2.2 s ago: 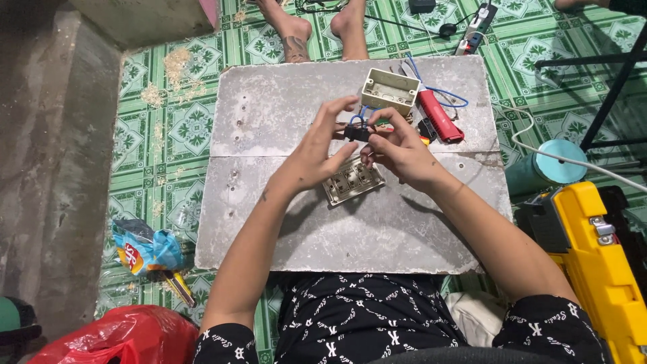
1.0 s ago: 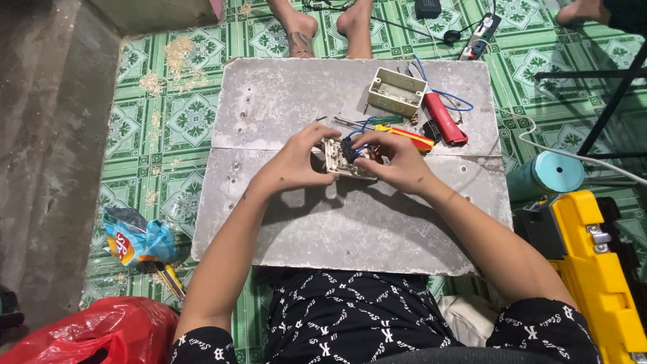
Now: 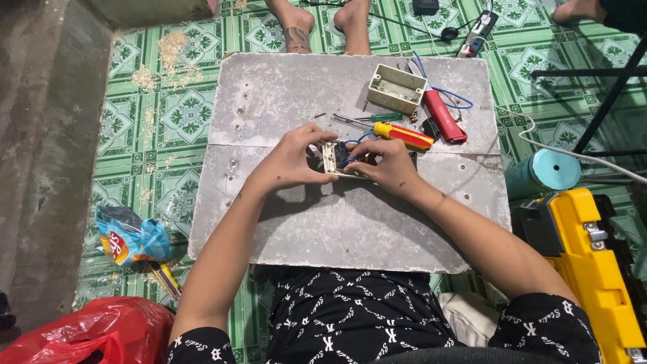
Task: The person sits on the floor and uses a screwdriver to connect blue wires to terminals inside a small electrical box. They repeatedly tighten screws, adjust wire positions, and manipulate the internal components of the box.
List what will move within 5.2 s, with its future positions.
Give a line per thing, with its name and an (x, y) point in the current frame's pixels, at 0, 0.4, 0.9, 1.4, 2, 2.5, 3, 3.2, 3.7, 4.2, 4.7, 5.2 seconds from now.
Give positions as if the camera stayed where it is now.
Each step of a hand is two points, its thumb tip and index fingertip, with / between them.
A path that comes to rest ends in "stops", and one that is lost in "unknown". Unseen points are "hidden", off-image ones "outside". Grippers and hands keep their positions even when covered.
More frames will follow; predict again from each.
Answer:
cream socket faceplate: (344, 160) (343, 162) (345, 164) (347, 162) (349, 162) (348, 164) (346, 170) (343, 170) (329, 161) stops
black module with blue wires: (343, 154) (342, 160) (342, 163) hidden hidden (333, 162) (326, 168) (327, 167) (312, 158) stops
left hand: (333, 179)/(336, 135) (338, 185)/(335, 150) (338, 177)/(336, 152) (337, 179)/(335, 153) (333, 178)/(337, 153) (337, 179)/(336, 153) (335, 187)/(337, 167) (332, 184)/(334, 162) (313, 178)/(313, 148) (314, 175)/(312, 148) (309, 178)/(310, 149) (316, 177)/(312, 150)
right hand: (346, 166)/(349, 157) (343, 173)/(344, 161) (357, 166)/(342, 153) (339, 164)/(330, 156) (333, 187)/(323, 174) (362, 159)/(346, 131) (338, 168)/(334, 161) (340, 163)/(332, 150) (328, 133)/(331, 130) (336, 126)/(340, 117) (337, 174)/(339, 170) (327, 171)/(328, 166)

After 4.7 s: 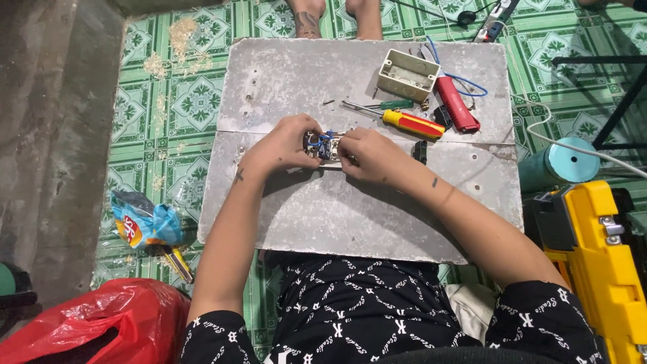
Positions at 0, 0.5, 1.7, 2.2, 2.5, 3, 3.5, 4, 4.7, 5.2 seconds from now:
left hand: (316, 165)/(318, 136) (323, 164)/(320, 136) (328, 165)/(321, 137) stops

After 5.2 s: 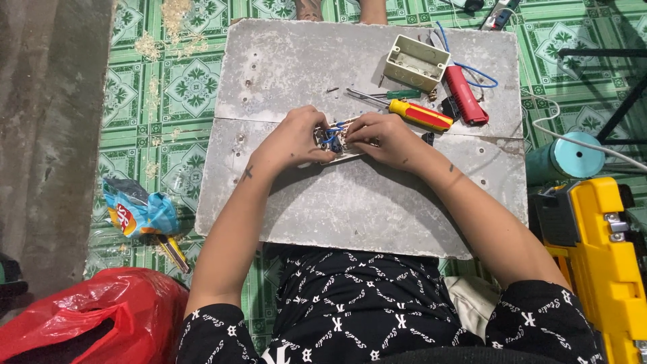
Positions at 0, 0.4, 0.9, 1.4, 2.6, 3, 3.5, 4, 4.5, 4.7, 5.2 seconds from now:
right hand: (355, 147)/(347, 141) (354, 156)/(344, 151) (352, 153)/(344, 148) (349, 102)/(350, 99) (358, 141)/(359, 136) (344, 151)/(340, 147) (341, 154)/(340, 149) (338, 151)/(340, 150) (346, 154)/(345, 149) (352, 153)/(348, 147) (351, 157)/(342, 153)

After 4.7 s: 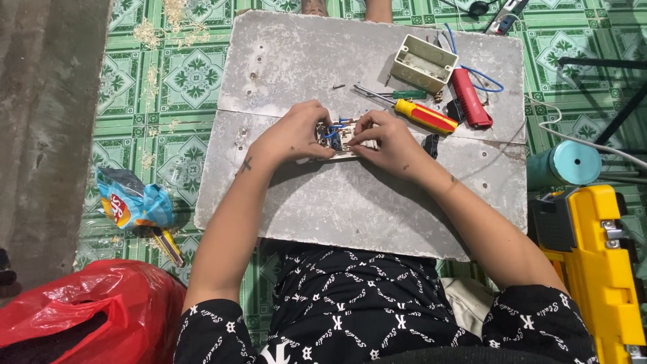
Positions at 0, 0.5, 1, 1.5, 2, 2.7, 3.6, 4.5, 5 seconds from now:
cream socket faceplate: (344, 138) (344, 137) (344, 138) (344, 138) (344, 138) (344, 138) (343, 139) (347, 142) (348, 153)
right hand: (356, 150)/(352, 145) (355, 155)/(346, 150) (351, 154)/(341, 150) (355, 156)/(344, 149) (350, 158)/(343, 154) (347, 156)/(343, 152) (354, 155)/(345, 149) (395, 117)/(393, 112) (368, 114)/(362, 108)

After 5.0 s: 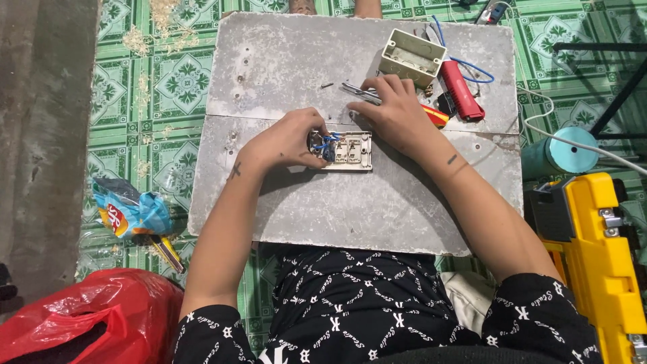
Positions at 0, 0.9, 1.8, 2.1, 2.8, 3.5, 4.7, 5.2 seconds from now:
cream socket faceplate: (341, 151) (342, 146) (337, 141) stops
right hand: (359, 110)/(352, 105) (369, 122)/(368, 118) (348, 151)/(342, 147) (344, 154)/(343, 150) (341, 152)/(339, 148) (340, 153)/(339, 150) (343, 156)/(342, 154) (344, 157)/(342, 153)

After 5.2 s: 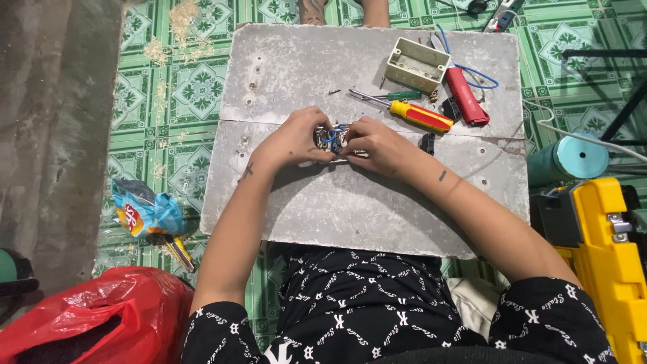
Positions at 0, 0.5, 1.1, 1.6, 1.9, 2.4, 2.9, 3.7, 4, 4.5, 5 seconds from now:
yellow and red screwdriver: (409, 113) (409, 113) (406, 110) (419, 77) (420, 91) (356, 115) (341, 116) (339, 111) (341, 113) stops
right hand: (348, 159)/(347, 155) (373, 130)/(370, 124) (403, 118)/(400, 98) (418, 100)/(412, 72) (429, 107)/(427, 84) (343, 110)/(338, 89) (329, 106)/(321, 88) (332, 109)/(319, 66) (333, 114)/(321, 79) (340, 106)/(320, 76) (341, 119)/(316, 80)

